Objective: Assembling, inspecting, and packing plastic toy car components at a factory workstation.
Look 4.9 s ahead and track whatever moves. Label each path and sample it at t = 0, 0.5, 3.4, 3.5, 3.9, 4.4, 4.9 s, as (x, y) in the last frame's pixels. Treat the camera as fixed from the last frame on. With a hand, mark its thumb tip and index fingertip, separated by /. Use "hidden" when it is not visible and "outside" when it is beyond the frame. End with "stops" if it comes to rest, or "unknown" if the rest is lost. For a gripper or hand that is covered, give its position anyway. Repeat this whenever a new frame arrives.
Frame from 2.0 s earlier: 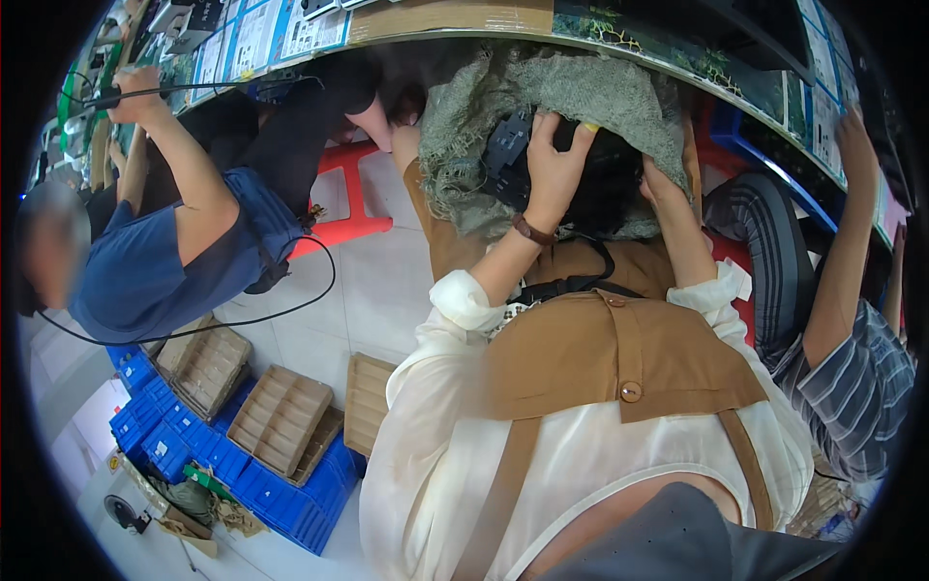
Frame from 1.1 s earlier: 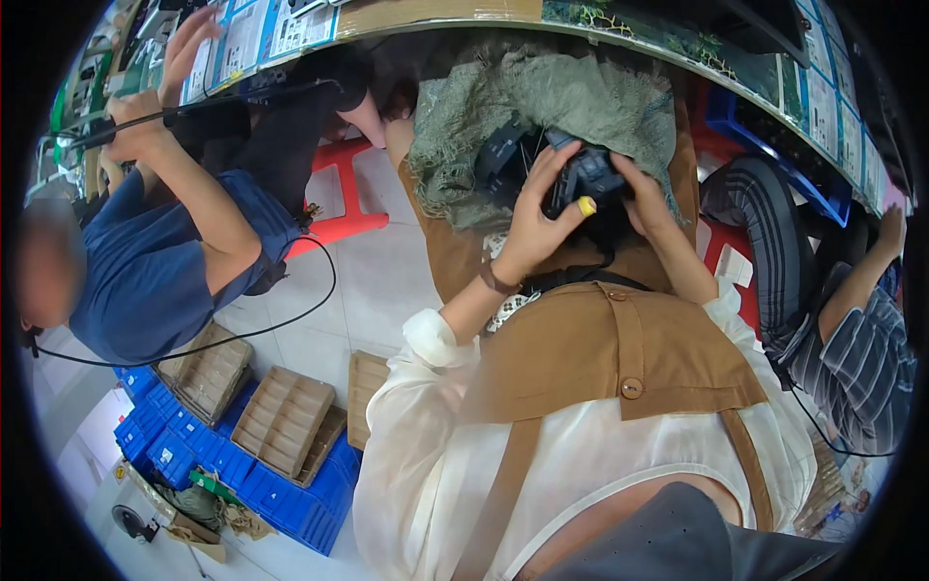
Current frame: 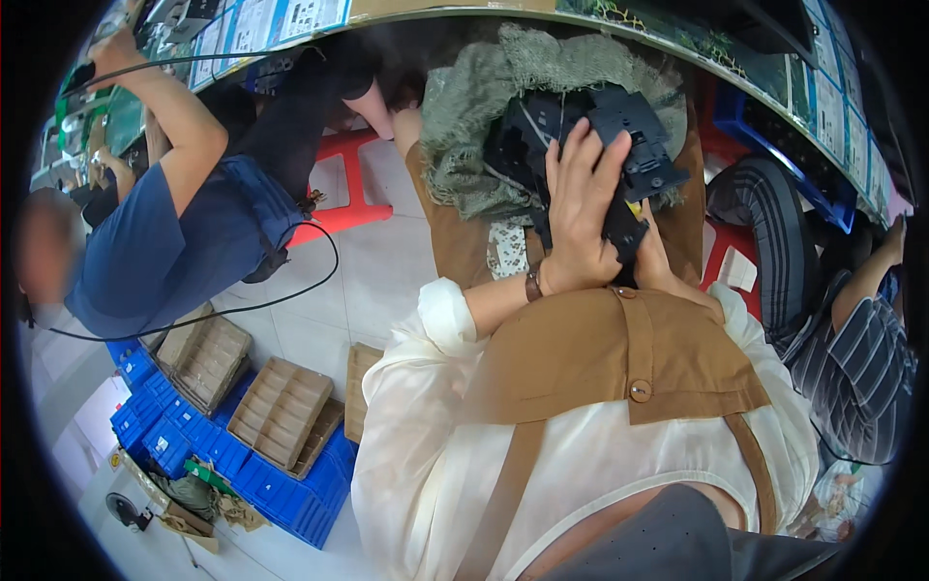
green woven sack: (540, 113) (540, 113) (540, 113) (540, 113) (553, 128) (547, 120) (547, 120)
bunch of black plastic parts: (610, 167) (630, 182) hidden hidden hidden hidden hidden
black plastic chassis plate: hidden hidden hidden hidden (557, 171) (682, 125) outside
left hand: (631, 208)/(617, 138) (659, 256)/(643, 172) (483, 210)/(488, 171) (462, 201)/(472, 168) (552, 191)/(532, 135) (514, 146)/(514, 131) (507, 157)/(504, 141)
right hand: (634, 219)/(617, 159) (641, 259)/(628, 184) (619, 198)/(587, 157) (622, 192)/(591, 157) (579, 185)/(556, 160) (672, 142)/(653, 119) outside

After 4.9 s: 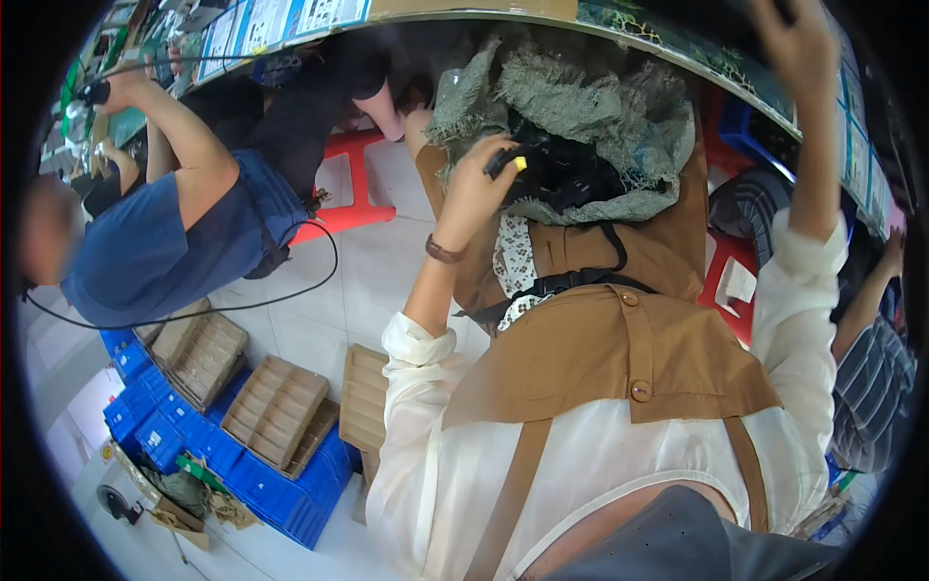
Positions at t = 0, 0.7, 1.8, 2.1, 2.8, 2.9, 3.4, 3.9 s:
green woven sack: (566, 128) (554, 132) (552, 126) (561, 134) (558, 134) (556, 136) (558, 122) (544, 132)
left hand: (514, 163)/(511, 147) (444, 94)/(440, 87) (436, 95)/(426, 67) (540, 118)/(551, 83) (530, 93)/(527, 58) (495, 96)/(494, 76) (450, 40)/(449, 34) (430, 91)/(420, 54)
right hand: outside (580, 121)/(572, 99) (622, 70)/(617, 50) (567, 137)/(565, 113) (585, 90)/(577, 49) (578, 87)/(572, 53) (584, 111)/(573, 78) (613, 84)/(615, 79)

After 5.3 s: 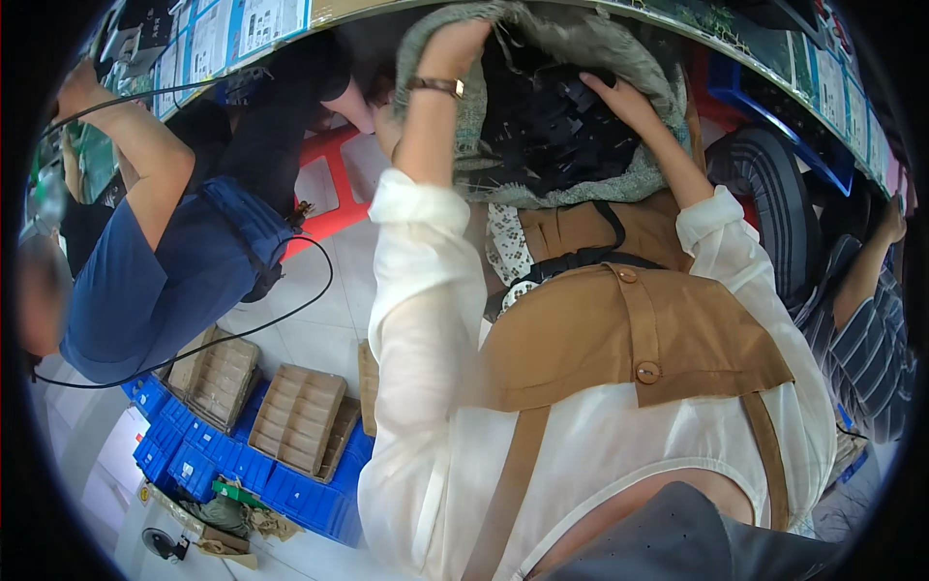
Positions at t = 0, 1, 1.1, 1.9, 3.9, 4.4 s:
green woven sack: (549, 109) (518, 111) stops
bunch of black plastic parts: hidden (566, 112) (563, 113) (596, 119) outside hidden
left hand: (472, 33)/(473, 30) (544, 81)/(502, 76) (544, 80)/(503, 75) (585, 107)/(556, 62) unknown
right hand: (582, 79)/(597, 68) (583, 54)/(583, 59) (586, 53)/(583, 59) (617, 73)/(594, 62) unknown

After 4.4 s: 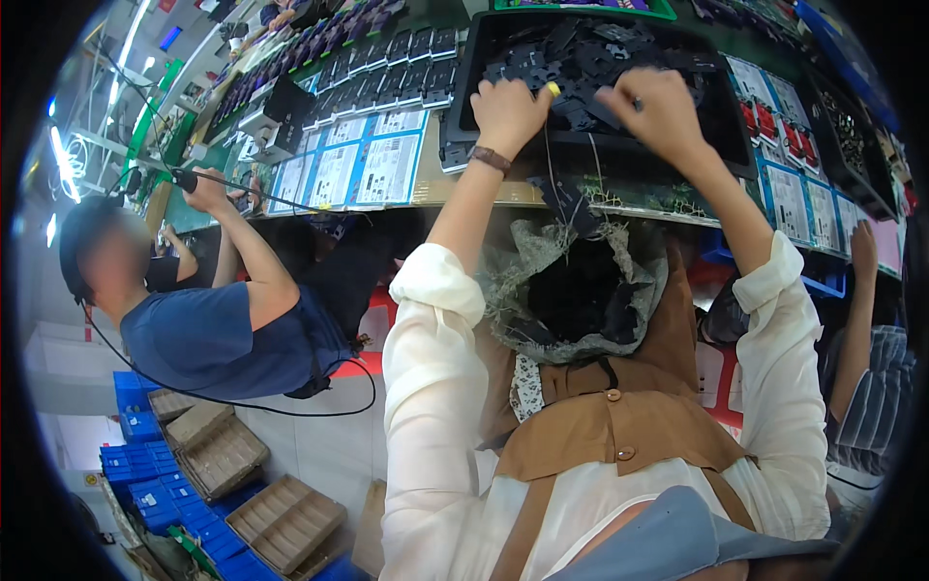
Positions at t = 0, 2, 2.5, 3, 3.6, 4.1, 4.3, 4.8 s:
green woven sack: (578, 288) (569, 278) (562, 298) (557, 291) (565, 294) (563, 285) stops
black plastic chassis plate: (570, 206) (570, 206) (542, 242) (596, 254) (613, 253) (654, 324) (572, 321) hidden
left hand: (547, 98)/(524, 100) (512, 276)/(505, 235) (521, 273)/(507, 235) (483, 293)/(471, 271) (528, 272)/(520, 238) (473, 226)/(478, 218) (458, 245)/(448, 227) (533, 258)/(530, 239)
right hand: (607, 102)/(626, 101) (629, 195)/(624, 178) (540, 253)/(539, 231) (621, 256)/(624, 245) (646, 254)/(641, 243) (639, 293)/(635, 302) (589, 294)/(586, 300) (599, 282)/(589, 262)

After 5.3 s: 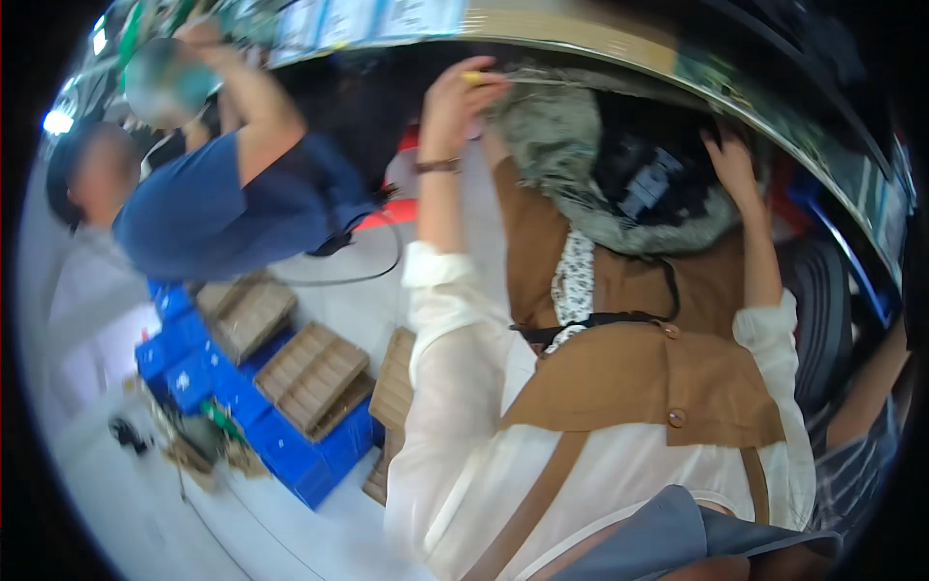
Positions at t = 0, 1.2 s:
left hand: (475, 72)/(493, 67) (652, 446)/(686, 432)
right hand: (708, 134)/(718, 115) (645, 190)/(658, 145)

